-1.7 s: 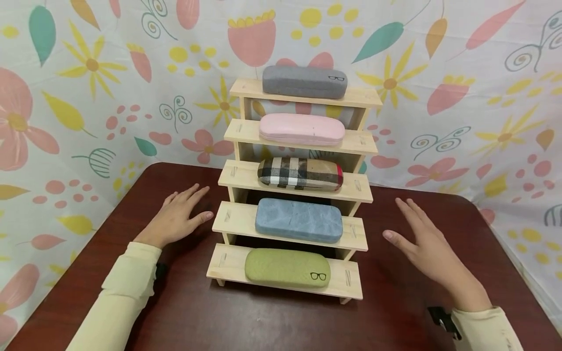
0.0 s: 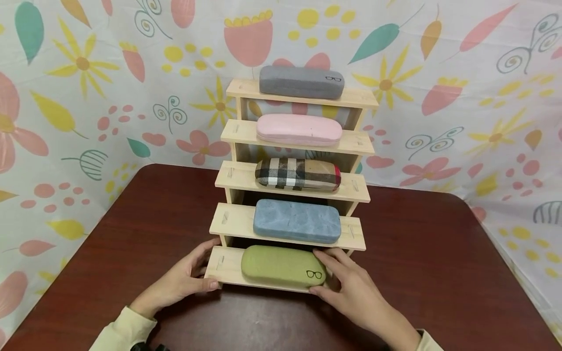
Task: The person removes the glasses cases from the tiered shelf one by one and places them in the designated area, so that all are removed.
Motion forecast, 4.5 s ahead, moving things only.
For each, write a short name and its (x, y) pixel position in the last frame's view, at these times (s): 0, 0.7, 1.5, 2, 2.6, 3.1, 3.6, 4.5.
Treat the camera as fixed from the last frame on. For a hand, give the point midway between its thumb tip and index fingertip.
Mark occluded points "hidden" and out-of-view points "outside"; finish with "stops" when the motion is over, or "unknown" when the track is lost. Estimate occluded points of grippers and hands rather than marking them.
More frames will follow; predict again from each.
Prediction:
olive green glasses case: (284, 267) (289, 270) (335, 271) (360, 277) (392, 288) (415, 295) (411, 302) (397, 306)
right hand: (320, 270) (321, 273) (368, 273) (393, 277) (425, 283) (442, 289) (440, 294) (464, 274)

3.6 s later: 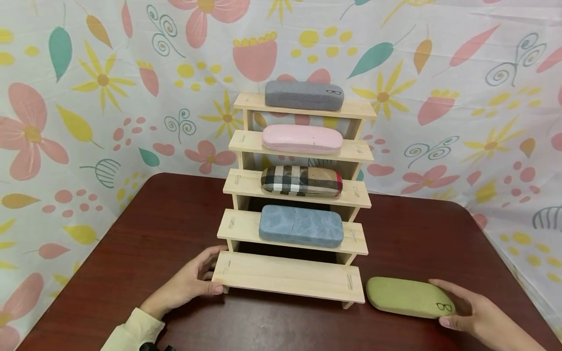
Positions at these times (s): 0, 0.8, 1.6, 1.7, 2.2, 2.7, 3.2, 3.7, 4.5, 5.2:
olive green glasses case: (410, 297) (398, 294) stops
blue glasses case: (301, 226) (301, 226) (301, 226) (301, 226) (302, 225) (323, 227) (331, 225) (345, 227) (375, 232) (403, 239)
right hand: (442, 299) (465, 277) (365, 231) (354, 227) (337, 227) (359, 227) (369, 224) (382, 226) (413, 232) (441, 239)

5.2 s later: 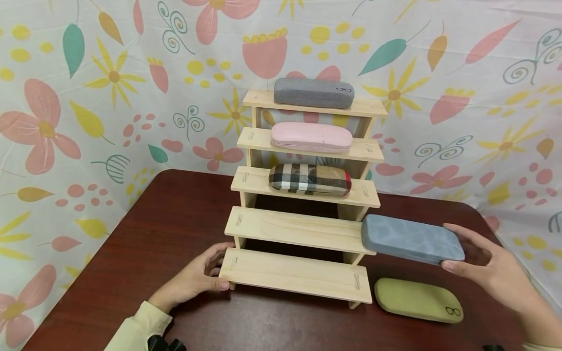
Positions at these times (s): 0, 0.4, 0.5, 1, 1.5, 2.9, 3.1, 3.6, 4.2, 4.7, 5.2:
blue glasses case: (413, 240) (424, 244) (423, 247) (414, 264) stops
right hand: (452, 241) (460, 247) (459, 249) (448, 262) (449, 263) (441, 254) (438, 228) (369, 186) (341, 179) stops

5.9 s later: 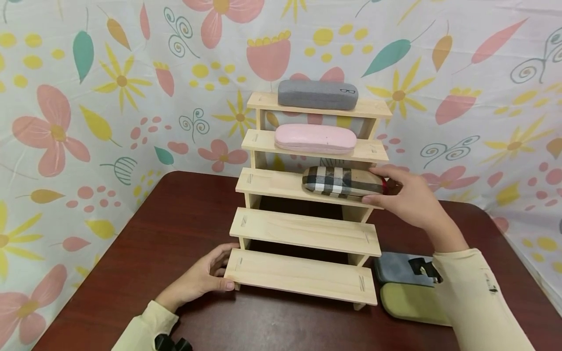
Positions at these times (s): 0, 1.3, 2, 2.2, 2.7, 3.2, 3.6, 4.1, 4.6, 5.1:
plaid glasses case: (345, 182) (394, 188) (417, 192) (428, 195) (423, 220) (415, 239) (413, 242) (412, 242) (408, 245) (408, 245)
right hand: (374, 184) (428, 189) (451, 192) (458, 193) (450, 215) (437, 234) (436, 240) (436, 238) (440, 205) (411, 146)

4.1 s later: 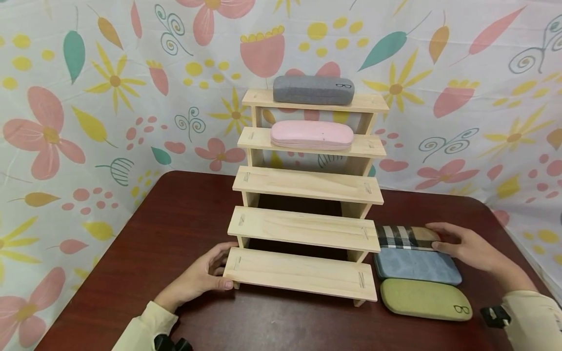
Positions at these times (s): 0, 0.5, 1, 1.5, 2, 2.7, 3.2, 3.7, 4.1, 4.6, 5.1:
pink glasses case: (313, 135) (313, 135) (313, 135) (313, 135) (311, 136) (320, 136) (344, 135) (355, 131) (367, 133) (387, 135) (401, 138)
right hand: (436, 233) (440, 200) (409, 140) (360, 118) (339, 129) (347, 137) (373, 137) (388, 135) (399, 135) (422, 138) (437, 140)

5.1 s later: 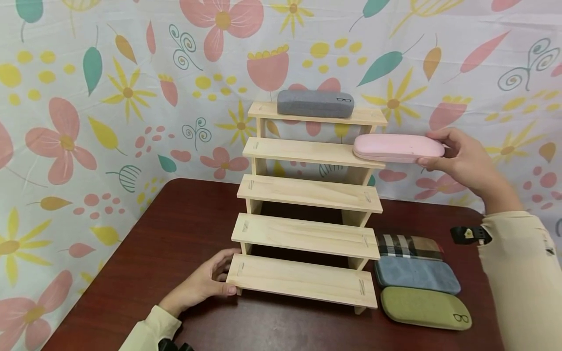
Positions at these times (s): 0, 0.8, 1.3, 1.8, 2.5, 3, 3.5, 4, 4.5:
pink glasses case: (399, 148) (432, 158) (420, 192) (407, 213) (405, 222) (402, 224) stops
left hand: (249, 270) (250, 270) (250, 270) (249, 270) (250, 269) (249, 269) (247, 263) (232, 211) (251, 228)
right hand: (432, 151) (463, 160) (450, 192) (435, 211) (430, 221) (422, 220) (425, 218) (435, 220) (411, 157)

